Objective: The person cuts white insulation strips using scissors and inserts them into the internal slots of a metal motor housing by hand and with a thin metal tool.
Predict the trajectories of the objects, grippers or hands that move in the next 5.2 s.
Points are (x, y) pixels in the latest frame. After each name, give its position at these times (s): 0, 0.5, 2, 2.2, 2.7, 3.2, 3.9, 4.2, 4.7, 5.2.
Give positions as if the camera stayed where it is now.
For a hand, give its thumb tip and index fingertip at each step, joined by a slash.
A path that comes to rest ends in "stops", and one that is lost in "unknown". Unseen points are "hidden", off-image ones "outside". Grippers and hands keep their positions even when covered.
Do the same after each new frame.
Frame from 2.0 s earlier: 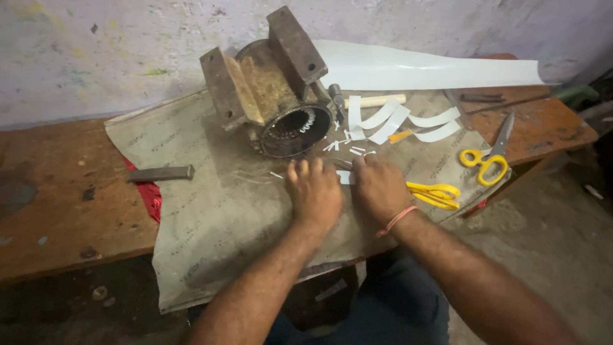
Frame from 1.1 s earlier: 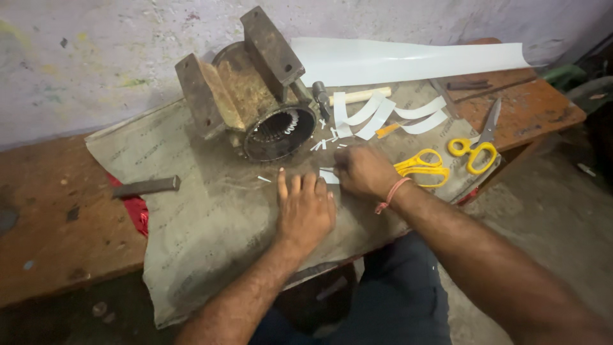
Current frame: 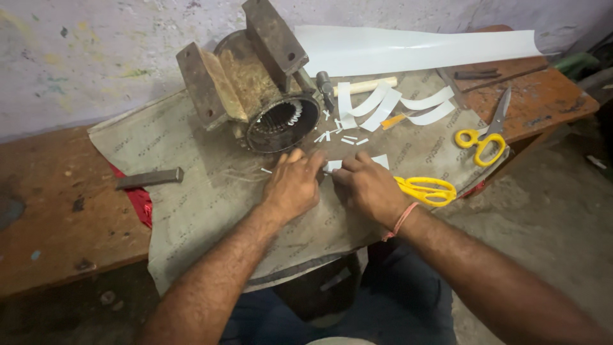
white insulation strip: (341, 165) (343, 161) (273, 118) (271, 119) (269, 119) (274, 124) (285, 128) (291, 131) (316, 164) (317, 160)
yellow-handled scissors with bright narrow blades: (395, 184) (436, 167) (407, 142) stops
large yellow-handled scissors with dark blades: (492, 130) (492, 130) (492, 130) (492, 130) (492, 130) (492, 130) (492, 130) (492, 130) (502, 117) (533, 114)
left hand: (310, 178)/(321, 157) (324, 171)/(318, 162) (264, 166)/(258, 169) (264, 167)/(261, 171) (263, 165)/(259, 171) (263, 167)/(259, 172) (264, 167)/(260, 172) (288, 180)/(281, 154) (320, 152)/(322, 156) (331, 151)/(331, 153)
right hand: (341, 191)/(337, 182) (377, 152)/(370, 140) (281, 157)/(278, 130) (283, 143)/(272, 120) (284, 141)/(269, 119) (289, 148)/(275, 125) (277, 128)/(278, 113) (311, 167)/(314, 159) (469, 128)/(490, 126) (505, 139)/(513, 120)

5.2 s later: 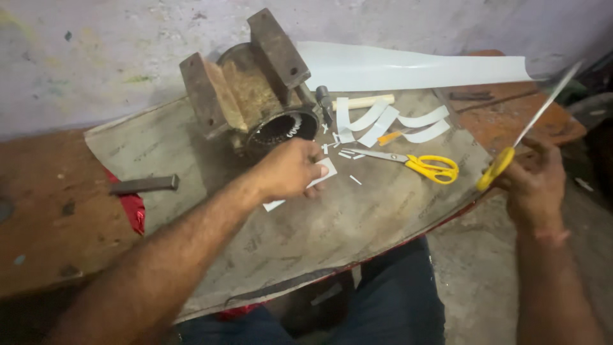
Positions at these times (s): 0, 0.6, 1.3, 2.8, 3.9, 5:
white insulation strip: (311, 178) (302, 171) (305, 175) (324, 206) (328, 207) (337, 210)
large yellow-handled scissors with dark blades: (519, 142) (354, 225) (358, 225) (484, 149) stops
left hand: (326, 170)/(325, 172) (325, 152)/(321, 164) (328, 155)/(325, 163) (311, 182)/(312, 171) (318, 193)/(314, 192) (327, 198)/(314, 191)
right hand: (493, 164)/(500, 146) (369, 283)/(358, 226) (368, 282)/(361, 230) (352, 190)/(352, 172) (327, 195)/(330, 190) (382, 159)/(379, 149)

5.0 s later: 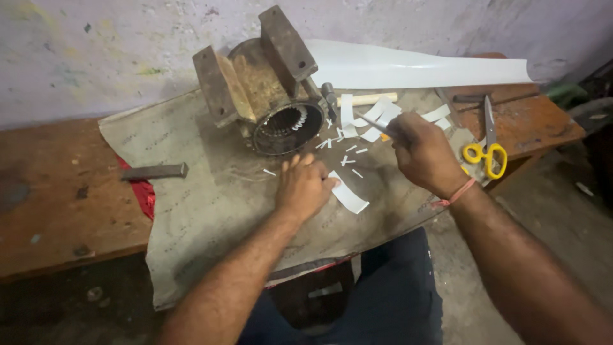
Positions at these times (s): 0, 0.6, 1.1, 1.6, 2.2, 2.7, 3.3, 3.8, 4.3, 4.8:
white insulation strip: (347, 195) (339, 173) (332, 176) (331, 173) (333, 176) (340, 163) (343, 164) (351, 162) (324, 144) (337, 149)
yellow-handled scissors with bright narrow blades: (412, 144) (407, 185) (394, 170) (395, 183) (395, 187) (392, 177) (398, 180) (405, 161) stops
left hand: (338, 183)/(325, 176) (332, 186)/(326, 181) (336, 193)/(326, 181) (336, 193)/(326, 182) (336, 194)/(328, 184) (335, 201)/(323, 170) (315, 180)/(327, 151) (328, 172)/(323, 151) (318, 159)/(317, 161) (338, 163)/(327, 171)
right hand: (393, 144)/(390, 134) (359, 170)/(359, 162) (340, 169)/(339, 166) (338, 178)/(343, 173) (343, 169)/(344, 166) (345, 187)/(336, 178) (346, 195)/(340, 184) (381, 201)/(359, 179) (463, 151)/(474, 144) (482, 148)/(491, 144)

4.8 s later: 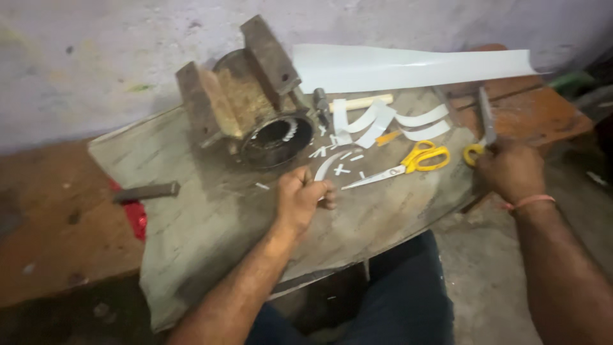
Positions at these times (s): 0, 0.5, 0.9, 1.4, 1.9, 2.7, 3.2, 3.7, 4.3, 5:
white insulation strip: (327, 165) (347, 154) (312, 143) (322, 141) (324, 140) (328, 140) (327, 141) (332, 149) (333, 168) (331, 172)
large yellow-handled scissors with dark blades: (488, 137) (509, 162) (397, 228) (359, 225) (359, 224) (365, 227) (363, 227) (364, 226) (364, 233) (360, 235)
left hand: (328, 180)/(317, 188) (338, 176)/(336, 174) (330, 161)/(330, 145) (336, 169)/(332, 123) (334, 168)/(334, 132) (337, 170)/(333, 132) (337, 171)/(335, 133) (343, 178)/(342, 150) (329, 160)/(325, 123) (328, 162)/(323, 126)
right hand: (480, 153)/(490, 148) (506, 174)/(513, 165) (393, 265)/(394, 212) (373, 284)/(355, 225) (368, 279)/(358, 219) (375, 280)/(362, 223) (373, 280)/(362, 227) (371, 279)/(364, 228) (379, 291)/(364, 235) (371, 292)/(362, 237)

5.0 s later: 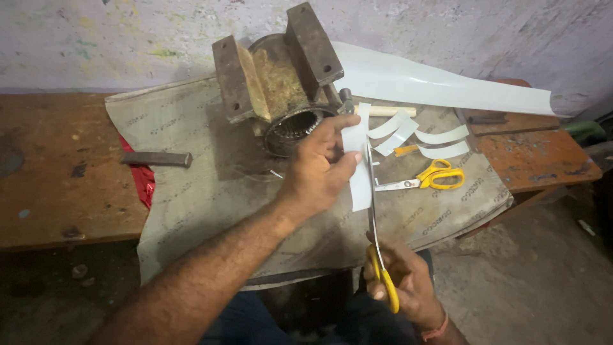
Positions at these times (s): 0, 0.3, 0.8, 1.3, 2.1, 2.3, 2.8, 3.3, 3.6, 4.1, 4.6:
white insulation strip: (358, 167) (364, 180) (361, 180) (364, 187) (330, 194) (328, 189) (323, 178) (313, 202) (303, 197) (308, 141) (303, 141)
large yellow-handled scissors with dark blades: (374, 235) (377, 225) (375, 226) (376, 220) (489, 177) (533, 153) (504, 168) stops
left hand: (357, 156)/(358, 119) (363, 168)/(364, 132) (358, 168)/(360, 134) (362, 177)/(365, 142) (329, 172)/(329, 167) (319, 176)/(319, 171) (296, 180)/(295, 177) (306, 195)/(306, 194) (298, 193)/(297, 190) (246, 141)/(244, 148) (248, 146)/(246, 151)
right hand: (375, 293)/(370, 239) (382, 289)/(372, 231) (372, 282)/(371, 231) (371, 275)/(369, 223) (466, 204)/(478, 187) (516, 154)/(523, 167) (497, 160)/(501, 158) (329, 220)/(312, 185) (313, 216)/(300, 193) (304, 144)/(314, 144) (303, 140)/(308, 136)

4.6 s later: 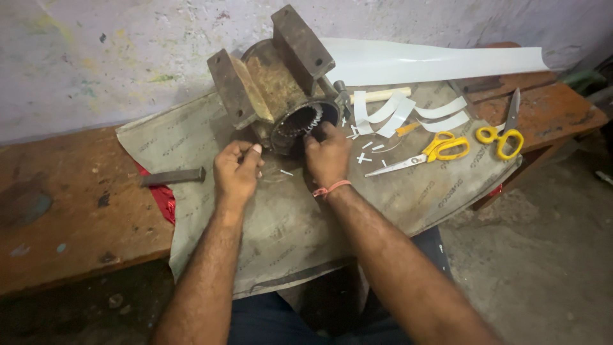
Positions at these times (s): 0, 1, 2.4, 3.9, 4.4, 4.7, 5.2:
white insulation strip: (309, 135) (308, 134) (307, 136) (312, 122) (326, 163) (352, 161) (353, 164)
left hand: (258, 149)/(257, 154) (258, 149)/(258, 153) (256, 148)/(255, 152) (251, 147)/(253, 149) (252, 146)/(254, 149) (253, 147)/(254, 149) (289, 170)/(286, 169)
right hand: (310, 135)/(314, 130) (308, 134)/(309, 135) (307, 150)/(314, 149) (306, 142)/(308, 137) (343, 181)/(351, 174) (370, 173)/(373, 156) (431, 135)/(431, 118)

